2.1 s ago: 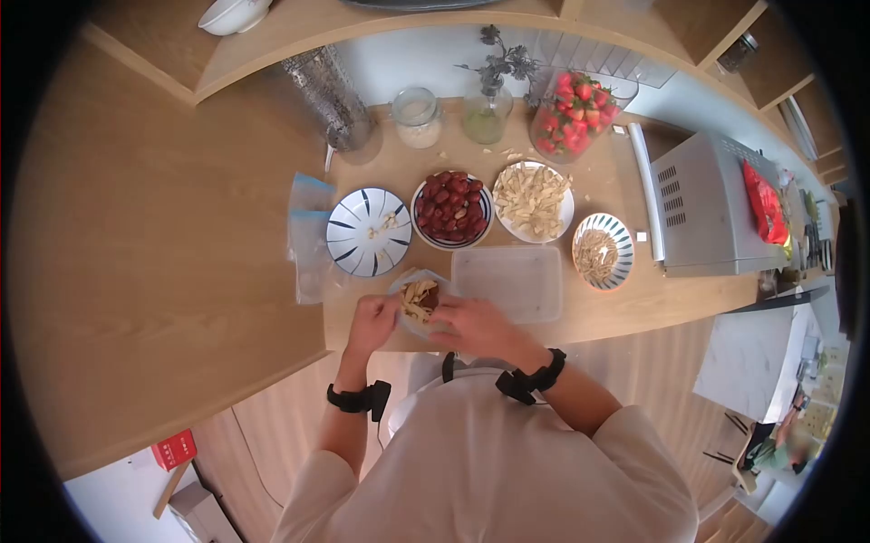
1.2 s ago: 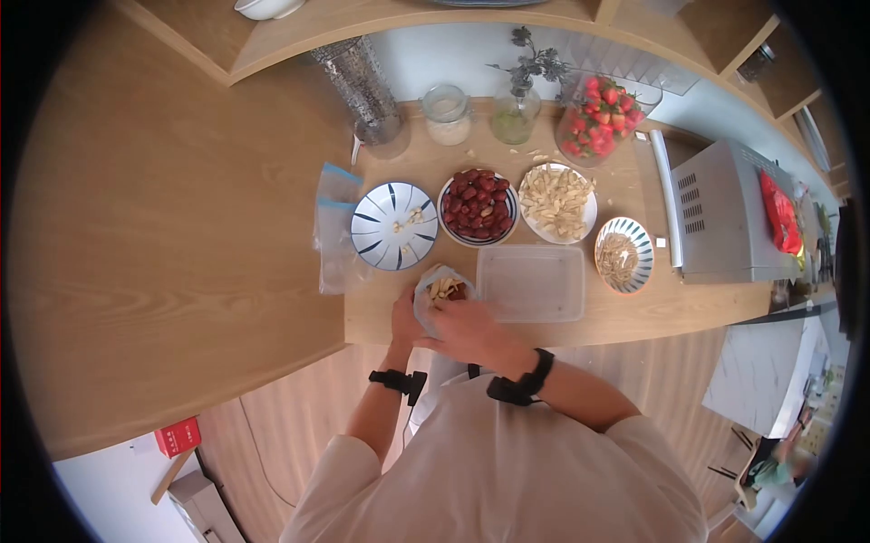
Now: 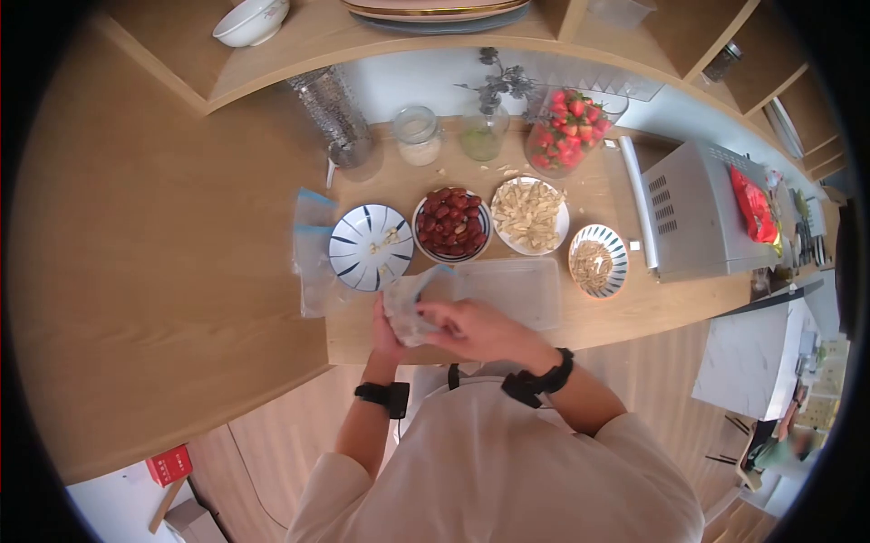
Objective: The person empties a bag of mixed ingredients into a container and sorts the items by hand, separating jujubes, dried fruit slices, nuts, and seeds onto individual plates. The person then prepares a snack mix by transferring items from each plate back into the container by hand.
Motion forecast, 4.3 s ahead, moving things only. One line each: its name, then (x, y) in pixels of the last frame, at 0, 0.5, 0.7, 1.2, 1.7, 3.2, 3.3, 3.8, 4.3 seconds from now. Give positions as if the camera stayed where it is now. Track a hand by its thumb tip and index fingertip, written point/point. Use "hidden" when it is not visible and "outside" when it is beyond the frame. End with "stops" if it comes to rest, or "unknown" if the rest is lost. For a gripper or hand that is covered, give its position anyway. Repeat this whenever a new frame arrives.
clear zip bag with blue seal: (415, 304) (455, 298) (459, 293) (472, 292) (498, 286) (527, 283) (529, 282) (515, 281) (510, 278)
left hand: (379, 293)/(406, 287) (396, 277)/(424, 268) (395, 273)/(417, 265) (437, 275)/(424, 255) (487, 283)/(472, 250) (489, 278)/(486, 272) (491, 275)/(489, 270) (468, 271)/(465, 275) (474, 284)/(464, 261)
right hand: (430, 341)/(419, 311) (500, 278)/(487, 266) (509, 266)/(495, 263) (516, 285)/(508, 282) (520, 288)/(518, 278) (548, 286)/(551, 273) (554, 286)/(563, 276) (549, 291)/(554, 282) (557, 276)/(553, 275)

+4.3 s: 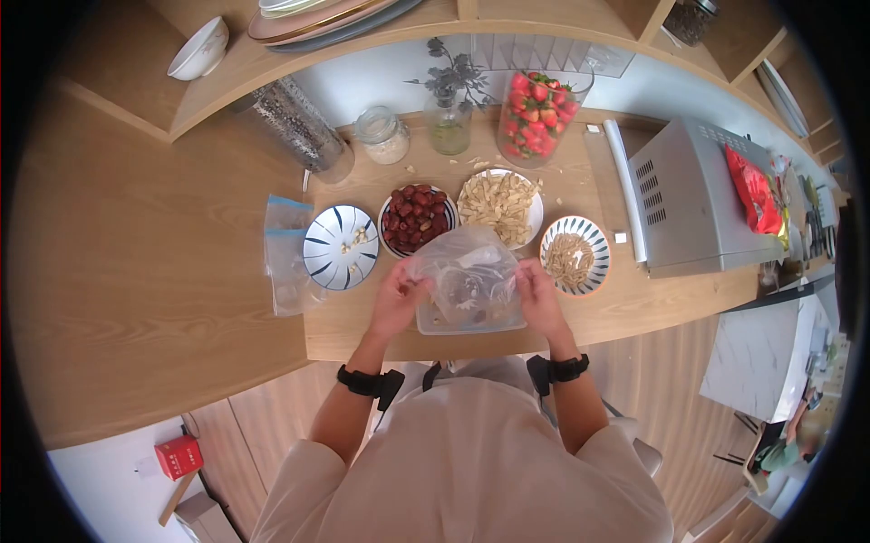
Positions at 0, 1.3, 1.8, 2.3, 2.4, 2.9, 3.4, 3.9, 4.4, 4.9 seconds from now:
clear zip bag with blue seal: (465, 276) (514, 255) (477, 285) (469, 289) (469, 289) (467, 280) (458, 288) (453, 300) (288, 278) (280, 276)
left hand: (428, 282)/(419, 259) (366, 291)/(377, 301) (404, 251)/(405, 245) (413, 251)/(409, 236) (416, 250)/(413, 235) (361, 278)/(374, 280) (368, 274)/(380, 278) (376, 292)/(368, 280) (269, 284)/(264, 278) (279, 272)/(268, 253)
right hand: (516, 274)/(514, 272) (550, 275)/(547, 277) (519, 295)/(516, 302) (511, 296)/(510, 303) (512, 297)/(510, 303) (509, 291)/(507, 294) (503, 297)/(503, 302) (494, 294)/(491, 300) (506, 276)/(478, 283) (498, 284)/(474, 290)

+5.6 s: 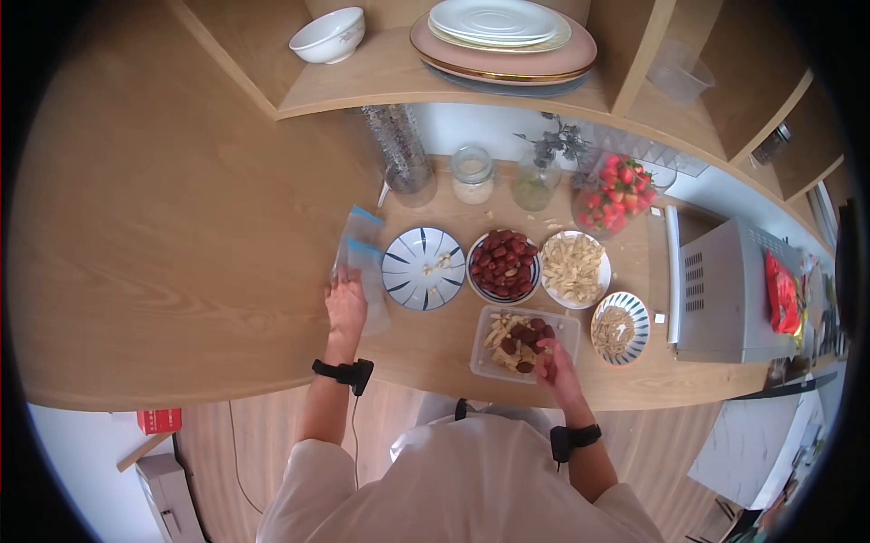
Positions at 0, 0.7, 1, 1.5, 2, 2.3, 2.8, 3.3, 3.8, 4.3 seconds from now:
clear zip bag with blue seal: (360, 282) (359, 245) (362, 246) stops
clear rectangular plastic container: (525, 345) (525, 345) (525, 345) (525, 345) (525, 345) (524, 345) (512, 343) stops
left hand: (351, 288)/(355, 268) (385, 254)/(390, 229) (383, 271)/(380, 238) (383, 258)/(382, 233) (507, 348)/(509, 338) (521, 353)/(530, 332) (504, 348)/(505, 335) (496, 342)/(498, 330) (484, 366)/(490, 352) (496, 353)/(496, 341)
right hand: (559, 342)/(539, 344) (555, 346)/(537, 349) (551, 346)/(538, 349) (558, 339)/(558, 334) (571, 346)/(568, 338) (570, 355)/(569, 349) (554, 351)/(554, 349) (519, 354)/(523, 347) (514, 360)/(520, 355) (521, 358)/(523, 354)

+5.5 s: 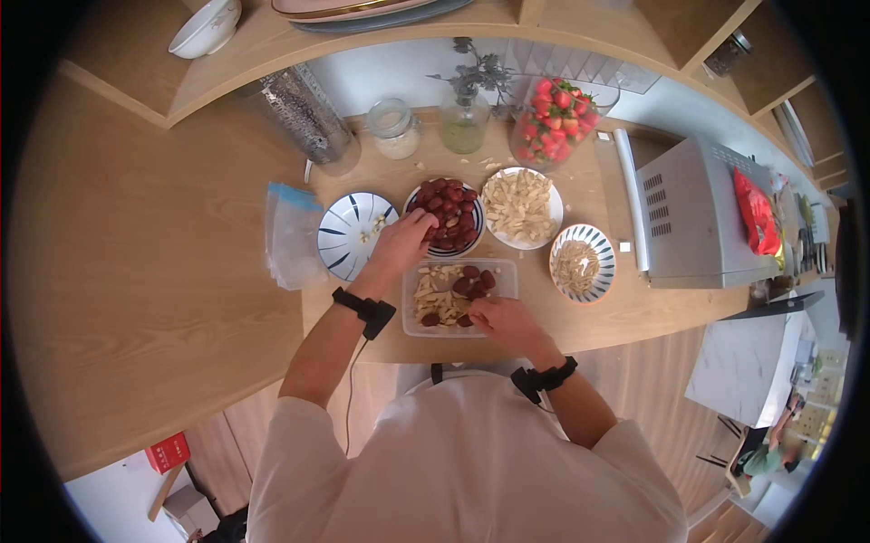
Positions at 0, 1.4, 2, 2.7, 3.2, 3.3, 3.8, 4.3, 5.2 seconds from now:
red jujube: hidden hidden (445, 290) (427, 234) (426, 227) (428, 229) hidden hidden hidden
left hand: (425, 242)/(430, 224) (438, 312)/(437, 314) (445, 298)/(448, 283) (438, 235)/(430, 222) (431, 228)/(425, 222) (432, 229)/(426, 223) (435, 286)/(425, 285) (389, 284)/(388, 286) (409, 299)/(400, 324)
right hand: (477, 319)/(477, 314) (478, 310)/(480, 294) (480, 317)/(478, 302) (485, 311)/(485, 303) (490, 313)/(488, 304) (487, 315)/(486, 305) (489, 288)/(490, 279) (516, 289)/(515, 285) (463, 310)/(462, 299)

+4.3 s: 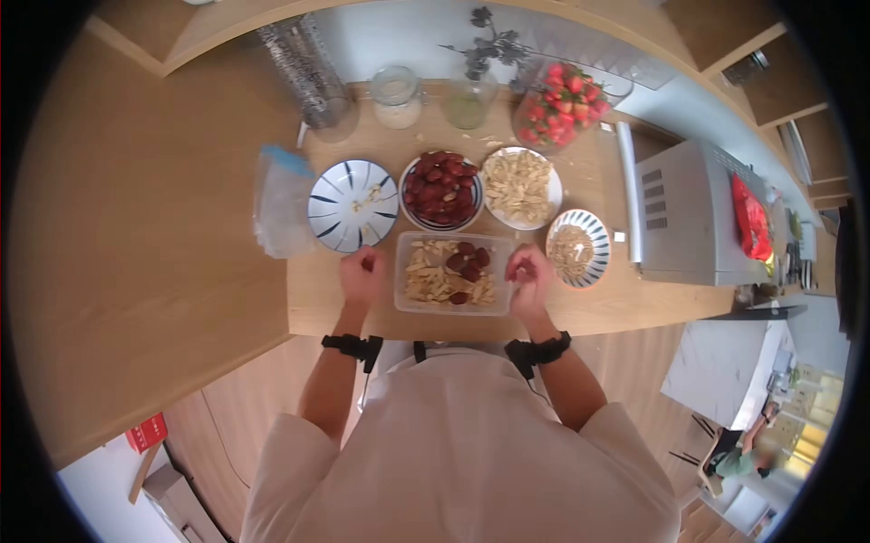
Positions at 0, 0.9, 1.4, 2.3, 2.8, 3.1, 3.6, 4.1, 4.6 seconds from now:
red jujube: hidden (454, 264) (468, 245) (454, 189) (435, 184) hidden hidden hidden hidden
red jujube: hidden hidden hidden hidden hidden hidden hidden (465, 274) (467, 246)
left hand: (381, 256)/(380, 258) (400, 273)/(389, 299) stops
right hand: (516, 268)/(516, 264) (457, 287)/(455, 276) (474, 242)/(459, 245) (456, 200)/(453, 183) (441, 207)/(426, 190) (455, 199)/(451, 178) (478, 269)/(478, 262) (466, 286)/(468, 268) (460, 257)/(458, 243)

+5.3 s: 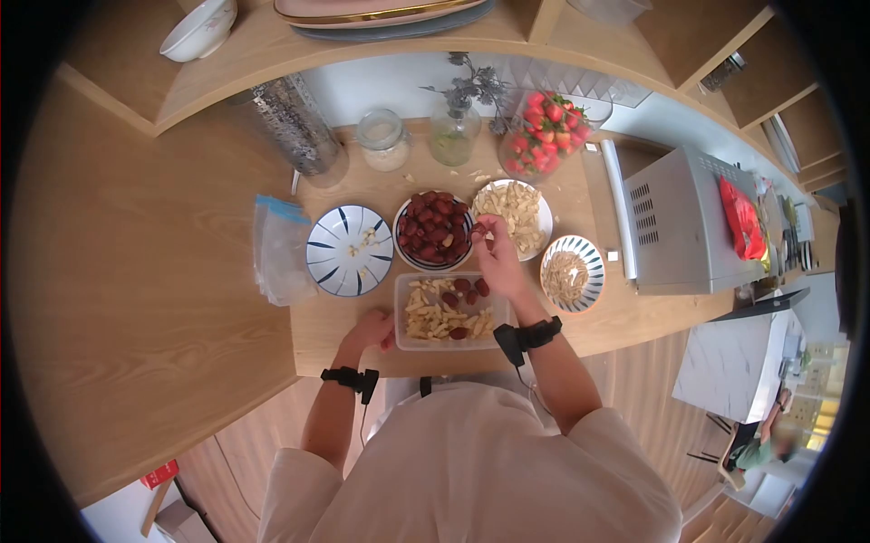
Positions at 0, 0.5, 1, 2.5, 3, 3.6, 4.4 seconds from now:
red jujube: (483, 231) (457, 219) hidden hidden hidden hidden hidden
red jujube: hidden hidden (470, 287) (462, 272) (458, 224) hidden hidden
red jujube: (483, 286) (483, 286) (483, 286) (483, 286) (483, 286) (483, 286) (462, 301)
right hand: (478, 234)/(478, 221) (455, 225)/(463, 211) (468, 286)/(475, 280) (465, 279)/(455, 267) (450, 235)/(461, 217) (489, 296)/(495, 288) (458, 327)/(455, 307)

